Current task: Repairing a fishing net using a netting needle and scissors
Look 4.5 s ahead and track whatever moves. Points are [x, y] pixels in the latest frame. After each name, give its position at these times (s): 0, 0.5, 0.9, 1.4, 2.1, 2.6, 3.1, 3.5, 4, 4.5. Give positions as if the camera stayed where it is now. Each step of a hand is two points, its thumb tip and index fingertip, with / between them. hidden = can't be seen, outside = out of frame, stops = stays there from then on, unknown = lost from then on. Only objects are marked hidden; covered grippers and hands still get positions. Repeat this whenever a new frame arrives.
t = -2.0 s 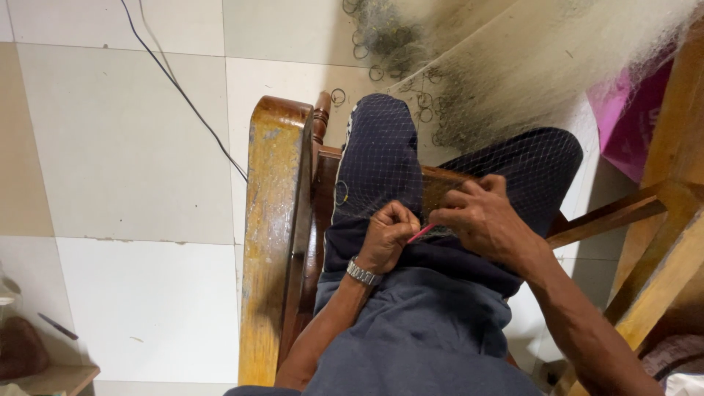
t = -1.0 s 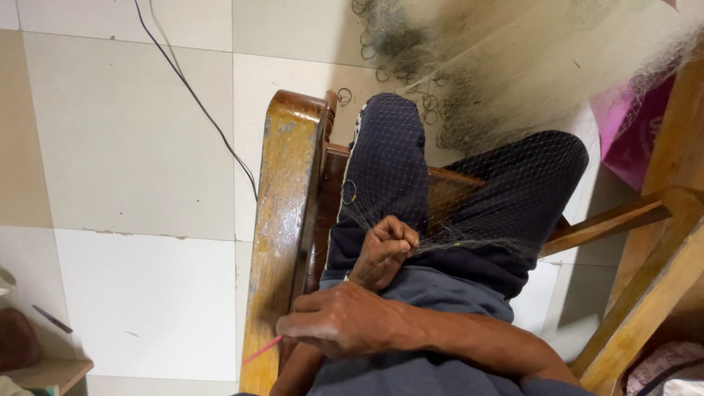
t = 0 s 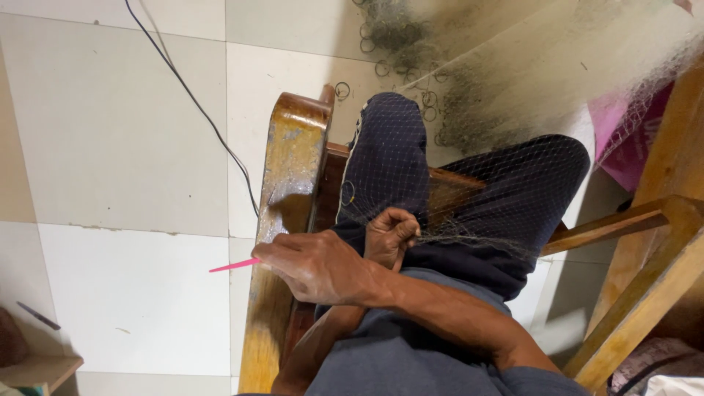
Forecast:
pink netting needle: [251, 262] [254, 273] [257, 281] [265, 281] [267, 282] [267, 274] [311, 280] [339, 292] [343, 265] [473, 197]
translucent fishing net: [477, 130] [477, 130] [478, 131] [485, 133] [487, 132] [486, 132] [486, 132] [505, 132] [496, 125] [495, 125]
left hand: [416, 223]/[411, 222] [415, 220]/[409, 220] [420, 218]/[414, 218] [426, 215]/[420, 214] [420, 224]/[411, 217] [423, 223]/[421, 216] [423, 215]/[428, 210] [429, 224]/[425, 214] [424, 208]/[425, 210] [421, 199]/[426, 209]
right hand: [269, 261]/[250, 252] [271, 271]/[248, 266] [271, 278]/[252, 277] [280, 278]/[260, 276] [284, 281]/[271, 279] [284, 275]/[271, 268] [315, 281]/[294, 278] [339, 286]/[339, 291] [338, 270]/[331, 269] [483, 193]/[473, 194]

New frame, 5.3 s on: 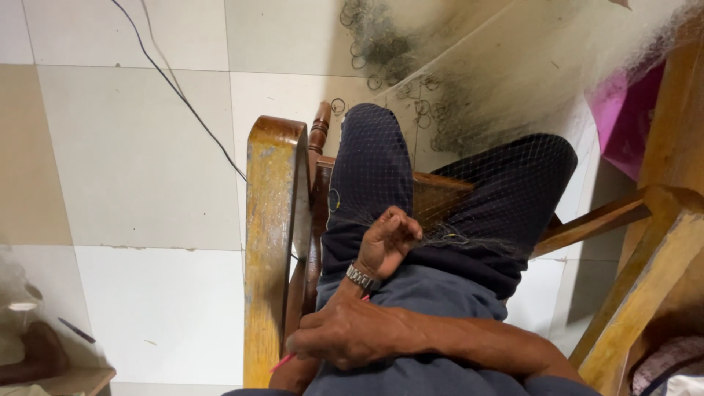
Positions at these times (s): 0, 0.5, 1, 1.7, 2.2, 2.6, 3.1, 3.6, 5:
pink netting needle: [313, 339] [385, 285] [467, 250] [453, 216] [453, 219] [439, 217] [352, 246] [323, 290] [327, 288]
translucent fishing net: [472, 133] [467, 133] [478, 130] [482, 130] [487, 132] [491, 132] [487, 132] [485, 132] [479, 132]
right hand: [320, 343]/[303, 351] [381, 290]/[381, 293] [461, 254]/[450, 250] [453, 217]/[446, 213] [444, 217]/[440, 212] [431, 215]/[427, 211] [364, 233]/[360, 235] [308, 305]/[307, 306] [305, 300]/[301, 296]

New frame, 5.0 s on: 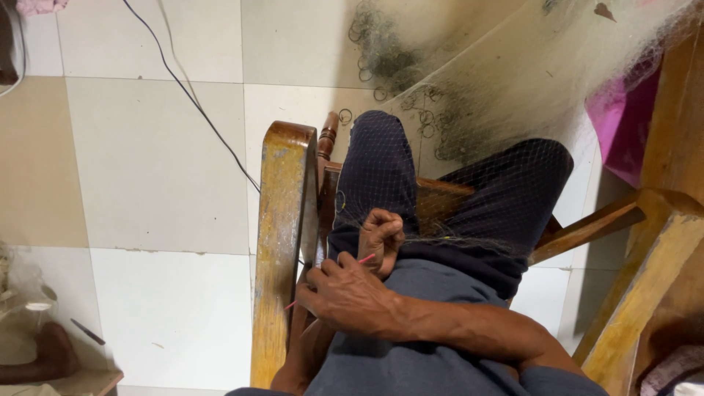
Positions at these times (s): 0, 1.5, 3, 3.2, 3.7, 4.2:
pink netting needle: [330, 282] [435, 199] [358, 203] [373, 206] [435, 197] [413, 229]
right hand: [310, 292]/[306, 288] [420, 196]/[411, 194] [359, 202]/[347, 201] [363, 217]/[358, 209] [428, 198]/[428, 213] [419, 222]/[414, 225]

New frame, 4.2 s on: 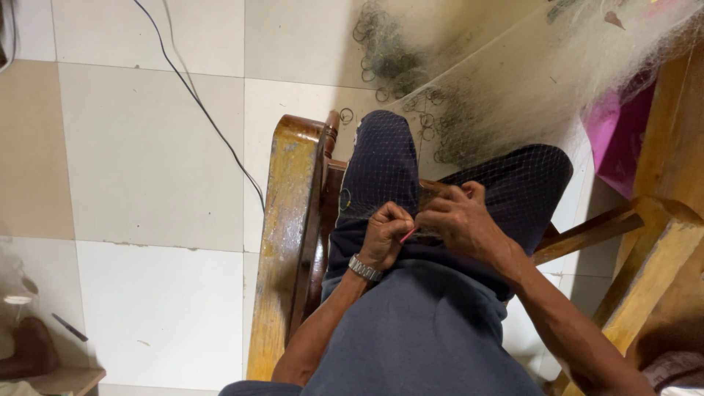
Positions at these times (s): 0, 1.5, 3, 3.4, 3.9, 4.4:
pink netting needle: [418, 228] [307, 290] [495, 152] [345, 200] [327, 245] [440, 224]
left hand: [413, 223]/[401, 219] [391, 223]/[400, 221] [406, 228]/[399, 221] [404, 228]/[401, 222] [402, 221]/[398, 221] [401, 215]/[407, 223]
right hand: [425, 221]/[419, 224] [317, 285]/[308, 278] [496, 145]/[492, 138] [356, 210]/[337, 205] [325, 250]/[293, 242] [443, 223]/[432, 223]

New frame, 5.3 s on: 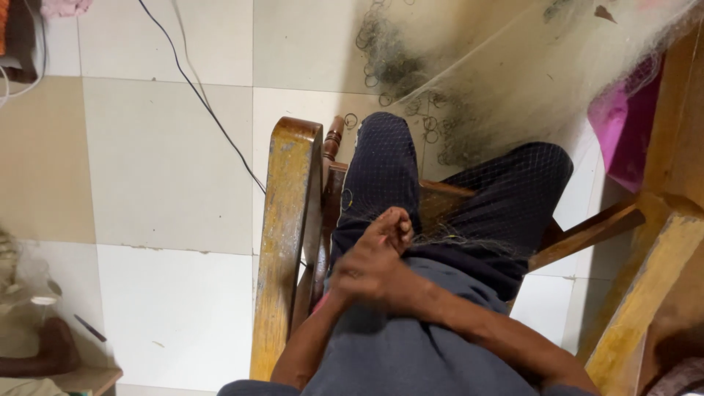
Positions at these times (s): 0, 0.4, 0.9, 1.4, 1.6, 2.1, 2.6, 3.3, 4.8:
pink netting needle: [328, 297] [348, 289] [465, 226] [471, 235] [463, 236] [440, 241] [442, 249] [360, 324] [462, 271]
translucent fishing net: [477, 140] [486, 143] [488, 141] [492, 144] [490, 147] [483, 150] [486, 157] [489, 159] [478, 163]
left hand: [403, 214]/[407, 217] [407, 232]/[410, 225] [414, 230]/[409, 222] [416, 236]/[411, 229] [415, 242]/[410, 234] [414, 245]/[410, 239] [416, 247]/[410, 241] [408, 247]/[404, 237] [411, 245]/[408, 236]
right hand: [331, 265]/[327, 274] [358, 302]/[340, 297] [459, 227]/[447, 225] [457, 235]/[449, 234] [451, 235]/[442, 233] [438, 240]/[433, 241] [439, 250]/[429, 243] [353, 335]/[350, 327] [458, 265]/[451, 266]

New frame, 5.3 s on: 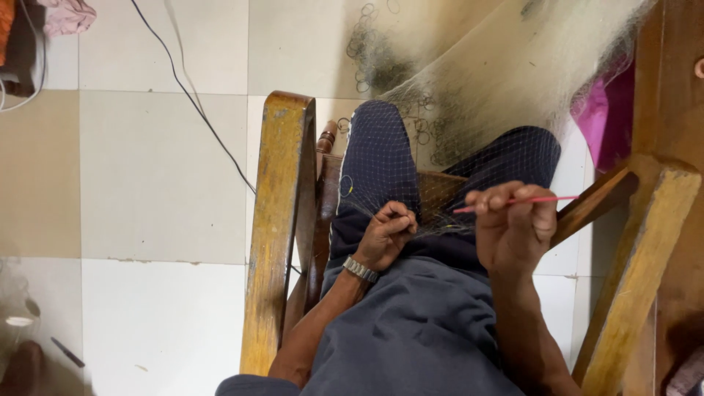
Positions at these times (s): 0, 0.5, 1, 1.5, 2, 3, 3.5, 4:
pink netting needle: [515, 202] [421, 226] [376, 290] [380, 274] [458, 215] [430, 213] [387, 221] [306, 254]
right hand: [517, 201]/[519, 195] [426, 226]/[421, 222] [372, 294]/[364, 295] [390, 273]/[380, 268] [451, 214]/[445, 212] [433, 212]/[433, 210] [384, 222]/[392, 220] [315, 256]/[307, 256]

